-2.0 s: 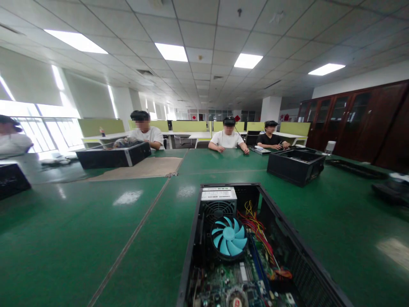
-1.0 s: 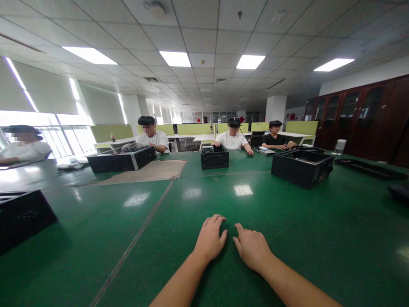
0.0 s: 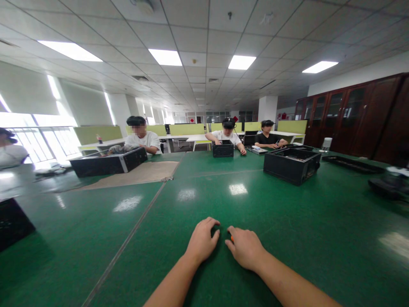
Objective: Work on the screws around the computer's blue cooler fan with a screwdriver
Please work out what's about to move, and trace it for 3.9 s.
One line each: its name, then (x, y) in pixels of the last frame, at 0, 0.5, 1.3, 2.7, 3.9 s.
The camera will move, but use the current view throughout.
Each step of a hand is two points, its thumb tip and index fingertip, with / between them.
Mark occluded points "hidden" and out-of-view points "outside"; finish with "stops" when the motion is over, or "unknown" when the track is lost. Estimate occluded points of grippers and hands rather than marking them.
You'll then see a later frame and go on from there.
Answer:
open black computer case with blue cooler fan: (222, 148) (222, 148) (222, 148) (241, 168) hidden
orange-handled screwdriver: (232, 240) (232, 240) (232, 240) (243, 237) (248, 228)
left hand: (217, 231)/(221, 226) (218, 232)/(222, 228) (218, 232)/(222, 229) (234, 173)/(232, 166) unknown
right hand: (228, 240)/(228, 232) (228, 241)/(228, 232) (228, 241)/(228, 233) (217, 251)/(215, 235) (250, 232)/(240, 227)

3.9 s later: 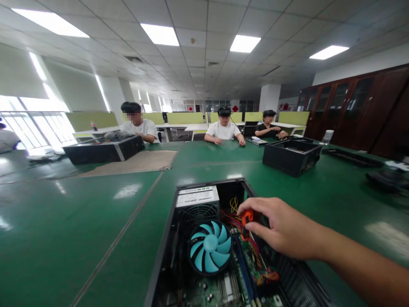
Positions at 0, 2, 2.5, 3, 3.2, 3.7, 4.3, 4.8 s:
open black computer case with blue cooler fan: hidden hidden hidden (206, 167) (222, 138) stops
orange-handled screwdriver: (247, 221) (190, 276) hidden hidden hidden (218, 232) stops
right hand: (248, 224)/(238, 219) (184, 286)/(190, 272) unknown

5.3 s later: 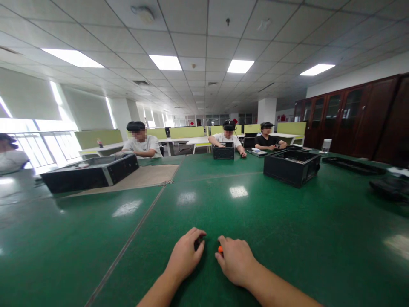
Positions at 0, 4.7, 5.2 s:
orange-handled screwdriver: (221, 250) (207, 243) (301, 245)
right hand: (218, 254)/(219, 244) (212, 248)/(202, 243) (247, 239)/(240, 225)

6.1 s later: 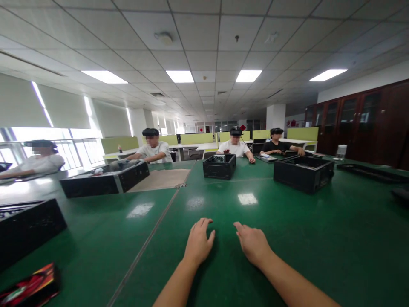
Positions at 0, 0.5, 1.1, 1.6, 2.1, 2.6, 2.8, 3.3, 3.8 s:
open black computer case with blue cooler fan: (219, 166) (219, 166) (219, 166) (219, 166) (219, 166) (219, 166) (219, 166) (219, 166) (250, 181)
orange-handled screwdriver: (253, 240) (239, 243) (239, 242) (239, 242) (239, 242) (239, 242) (239, 241) (238, 241) (260, 243)
left hand: (213, 232)/(214, 224) (219, 236)/(221, 233) (221, 235)/(221, 235) (220, 235)/(221, 236) (220, 234)/(221, 236) (221, 235)/(221, 236) (221, 235)/(222, 236) (226, 223)/(226, 219) (243, 194)/(240, 180)
right hand: (241, 235)/(235, 228) (235, 244)/(234, 231) (236, 245)/(235, 230) (236, 246)/(235, 236) (236, 246)/(235, 237) (236, 245)/(235, 237) (236, 245)/(235, 237) (240, 247)/(235, 232) (235, 244)/(230, 240)

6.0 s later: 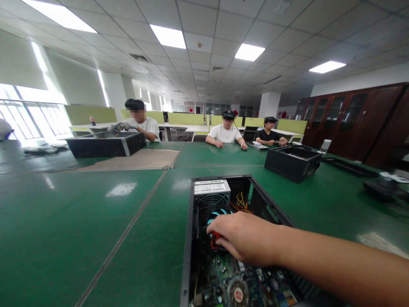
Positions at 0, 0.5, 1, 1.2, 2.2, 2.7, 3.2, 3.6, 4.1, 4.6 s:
open black computer case with blue cooler fan: hidden hidden (217, 170) (230, 139) (230, 139) (230, 139) (230, 139) (230, 139) (230, 139) (246, 165)
orange-handled screwdriver: (216, 239) (245, 229) (264, 223) (257, 222) (231, 219) (230, 220) (230, 219) (230, 220) (230, 220) (252, 229)

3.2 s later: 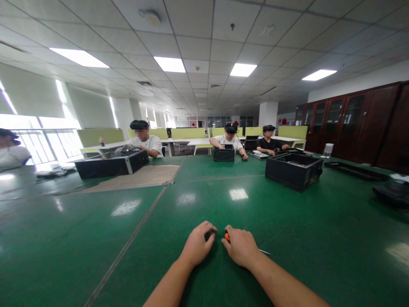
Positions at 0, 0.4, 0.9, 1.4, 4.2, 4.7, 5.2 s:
open black computer case with blue cooler fan: (224, 153) (224, 153) (224, 153) (243, 177) hidden hidden (223, 185)
orange-handled screwdriver: (229, 237) (229, 238) (228, 238) (252, 248) (213, 256) (249, 247) (273, 241)
left hand: (212, 235)/(218, 235) (212, 236)/(217, 235) (213, 231)/(217, 228) (251, 186)/(248, 173) unknown
right hand: (224, 240)/(226, 233) (224, 240)/(226, 234) (225, 240)/(226, 233) (222, 243)/(220, 241) (214, 262)/(206, 257) unknown

